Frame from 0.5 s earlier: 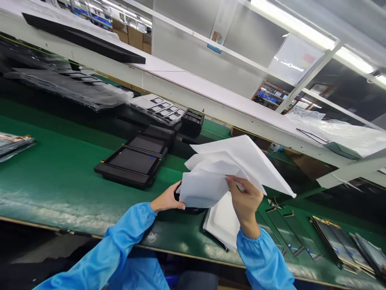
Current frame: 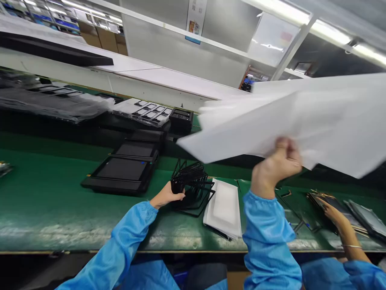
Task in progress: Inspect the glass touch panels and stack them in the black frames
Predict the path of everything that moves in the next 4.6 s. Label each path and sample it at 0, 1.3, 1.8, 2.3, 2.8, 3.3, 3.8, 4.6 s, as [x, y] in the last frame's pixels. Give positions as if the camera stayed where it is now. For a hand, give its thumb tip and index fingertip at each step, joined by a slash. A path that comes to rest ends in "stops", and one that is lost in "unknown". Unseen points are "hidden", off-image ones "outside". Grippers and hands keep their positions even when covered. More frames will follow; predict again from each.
bunch of white foam sheets: [289, 122] [295, 188] [276, 198] [211, 217] [156, 160] [122, 173] [65, 194] hidden
stack of black frames: [192, 188] [179, 201] [177, 202] [168, 195] [171, 196] stops
stack of frames interleaved with white sheets: [224, 208] [224, 208] [224, 208] [224, 208] [224, 208] [224, 208] [223, 207] [243, 208]
left hand: [187, 197]/[183, 194] [176, 213]/[174, 209] [166, 212]/[168, 216] [163, 191]/[170, 191] [149, 145]/[147, 140] unknown
right hand: [279, 141]/[277, 140] [318, 215]/[325, 215] [292, 202]/[311, 197] [237, 189]/[237, 183] [182, 158]/[204, 140] unknown

